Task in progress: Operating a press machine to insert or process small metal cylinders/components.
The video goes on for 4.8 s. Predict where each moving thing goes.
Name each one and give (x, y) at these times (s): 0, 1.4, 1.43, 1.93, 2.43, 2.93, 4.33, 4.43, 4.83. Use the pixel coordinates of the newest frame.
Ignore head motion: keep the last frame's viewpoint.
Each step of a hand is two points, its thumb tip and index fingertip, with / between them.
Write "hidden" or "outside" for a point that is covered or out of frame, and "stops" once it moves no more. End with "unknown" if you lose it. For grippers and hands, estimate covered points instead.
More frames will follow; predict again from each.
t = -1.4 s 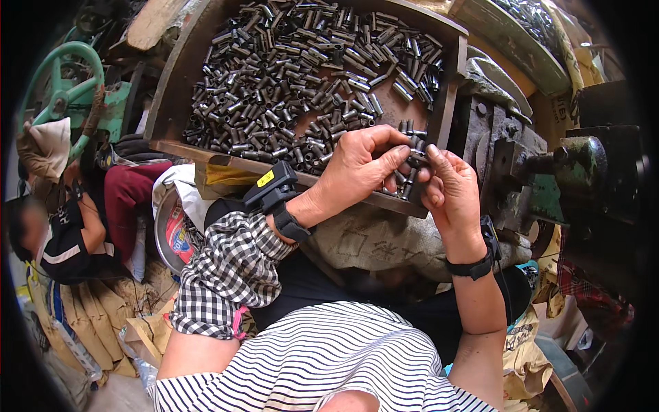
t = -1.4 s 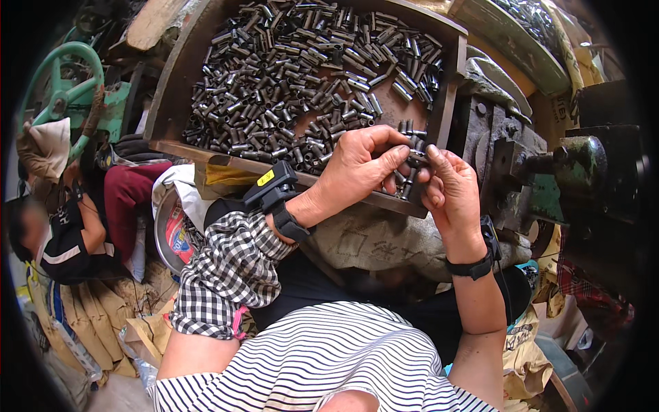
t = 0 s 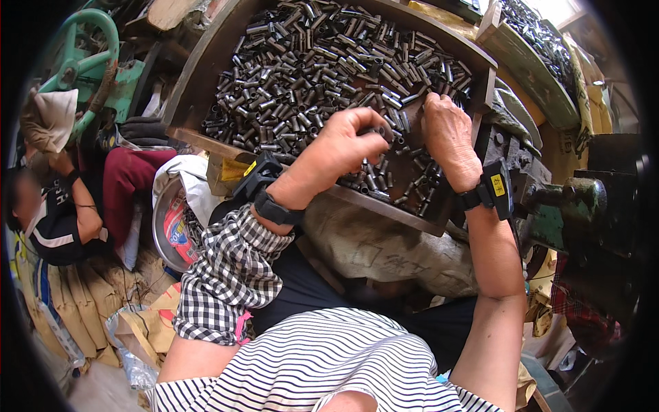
small steel cylinder: hidden (452, 184) (452, 183) (453, 181) (454, 180) (447, 195) (454, 180) (453, 180) (444, 207)
dark hollow steel sleeve: (381, 133) (427, 178) (427, 178) (428, 175) (430, 167) (420, 145) (424, 159) (423, 163) (427, 190)
left hand: (385, 142)/(390, 134) (445, 194)/(443, 191) (446, 192)/(443, 190) (446, 189)/(444, 185) (449, 183)/(447, 180) (443, 162)/(441, 163) (446, 173)/(445, 170) (444, 174)/(443, 170) (437, 211)/(440, 198)
right hand: (433, 114)/(435, 109) (463, 185)/(458, 180) (462, 185)/(458, 181) (455, 187)/(450, 187) (456, 188)/(452, 189) (450, 198)/(444, 202) (473, 181)/(468, 180) (471, 183)/(466, 183) (461, 206)/(458, 203)

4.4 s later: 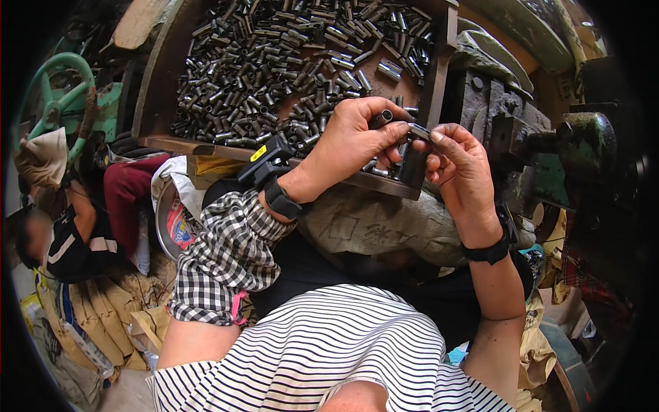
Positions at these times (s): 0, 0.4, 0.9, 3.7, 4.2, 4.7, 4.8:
green press handwheel with red plaid cloth: (597, 295) (597, 295) (597, 295) hidden (614, 305) hidden hidden
small steel cylinder: (420, 132) (412, 163) (425, 139) (502, 137) (504, 137) hidden hidden
dark hollow steel sleeve: (382, 118) (389, 146) (401, 123) hidden hidden hidden hidden
left hand: (406, 127)/(408, 123) (404, 168)/(408, 154) (405, 131)/(405, 126) (499, 132)/(498, 124) (506, 135)/(500, 127) (343, 130)/(342, 113) (356, 139)/(350, 126)
right hand: (442, 132)/(438, 133) (430, 159)/(429, 157) (449, 157)/(452, 144) unknown

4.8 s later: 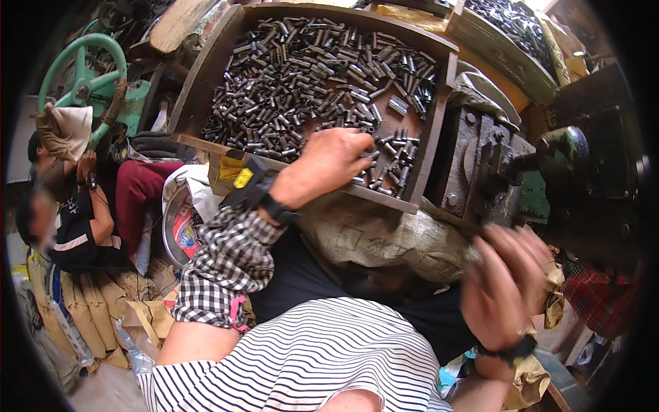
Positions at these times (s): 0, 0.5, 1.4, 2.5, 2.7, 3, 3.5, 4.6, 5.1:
small steel cylinder: hidden hidden (422, 161) (425, 158) (425, 159) (425, 159) (408, 186) hidden hidden
left hand: (367, 158)/(363, 147) (375, 158)/(376, 150) (412, 153)/(413, 149) (415, 154)/(416, 152) (416, 155)/(416, 154) (416, 155)/(417, 152) (413, 199)/(414, 178) (381, 139)/(379, 135) (370, 138)/(372, 135)
right hand: (488, 261)/(496, 243) (409, 177)/(411, 171) (433, 163)/(429, 159) (442, 157)/(436, 158) (443, 158)/(437, 159) (442, 159)/(437, 159) (423, 175)/(420, 177) (413, 161)/(416, 150) (418, 168)/(414, 153)

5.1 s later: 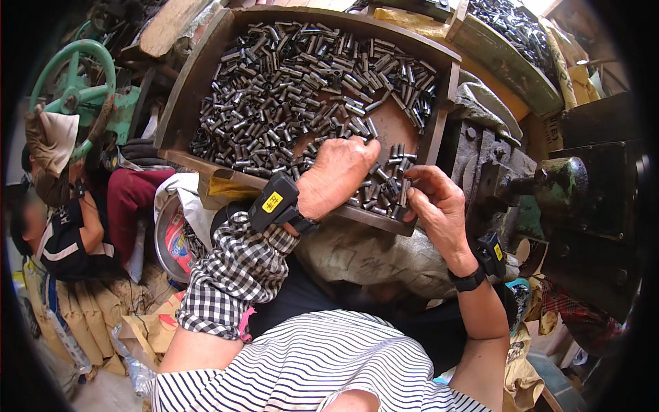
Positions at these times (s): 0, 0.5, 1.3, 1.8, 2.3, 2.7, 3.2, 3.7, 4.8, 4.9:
small steel cylinder: (406, 192) (401, 192) (398, 207) (414, 174) (409, 174) (410, 174) (409, 175) (409, 183) hidden hidden
left hand: (362, 157)/(363, 153) (370, 162)/(368, 155) (398, 156)/(396, 153) (399, 168)/(396, 166) (395, 162)/(400, 161) (397, 159)/(400, 160) (399, 160)/(400, 165) (399, 191)/(412, 174) (360, 187)/(359, 177) (361, 183)/(362, 173)
right hand: (412, 191)/(408, 174) (403, 198)/(402, 188) (404, 195)/(401, 195) (424, 178)/(422, 177) (427, 177)/(425, 171) (430, 175)/(428, 171) (428, 175)/(430, 170) (416, 184)/(419, 175) (406, 205)/(416, 198) (406, 202)/(415, 196)

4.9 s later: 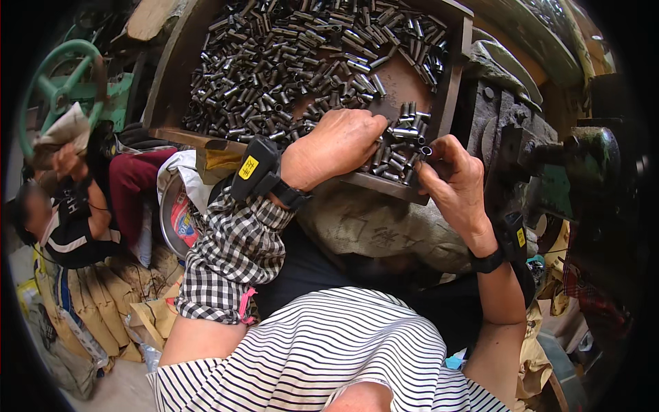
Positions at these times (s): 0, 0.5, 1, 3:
small steel cylinder: (425, 151) (427, 140) (423, 139) (349, 117)
left hand: (371, 143)/(372, 132) (404, 136)/(402, 132) (410, 127)/(414, 125) (344, 109)/(346, 104)
right hand: (421, 164)/(432, 157) (438, 146)/(434, 145) (441, 143)/(434, 145) (550, 329)/(561, 315)

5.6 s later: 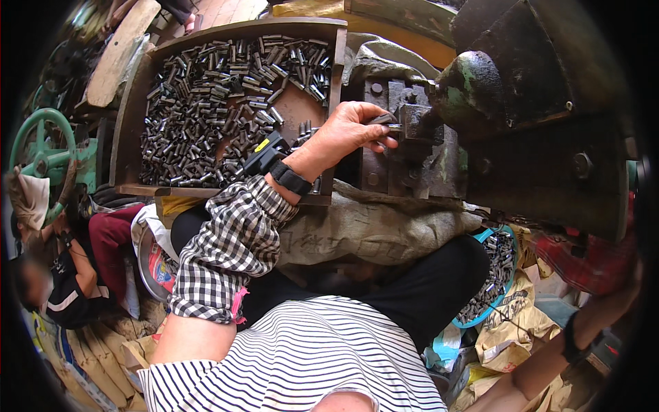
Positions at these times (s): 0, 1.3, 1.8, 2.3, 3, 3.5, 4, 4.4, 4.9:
green press handwheel with red plaid cloth: (589, 260) hidden (572, 256) (568, 245) stops
left hand: (390, 128)/(394, 121) (396, 123)/(398, 121) (377, 127)/(376, 117) (286, 170)/(285, 155) (295, 163)/(292, 157) (301, 161)/(294, 156) (305, 151)/(311, 146) (302, 146)/(312, 143) (305, 145)/(314, 145)

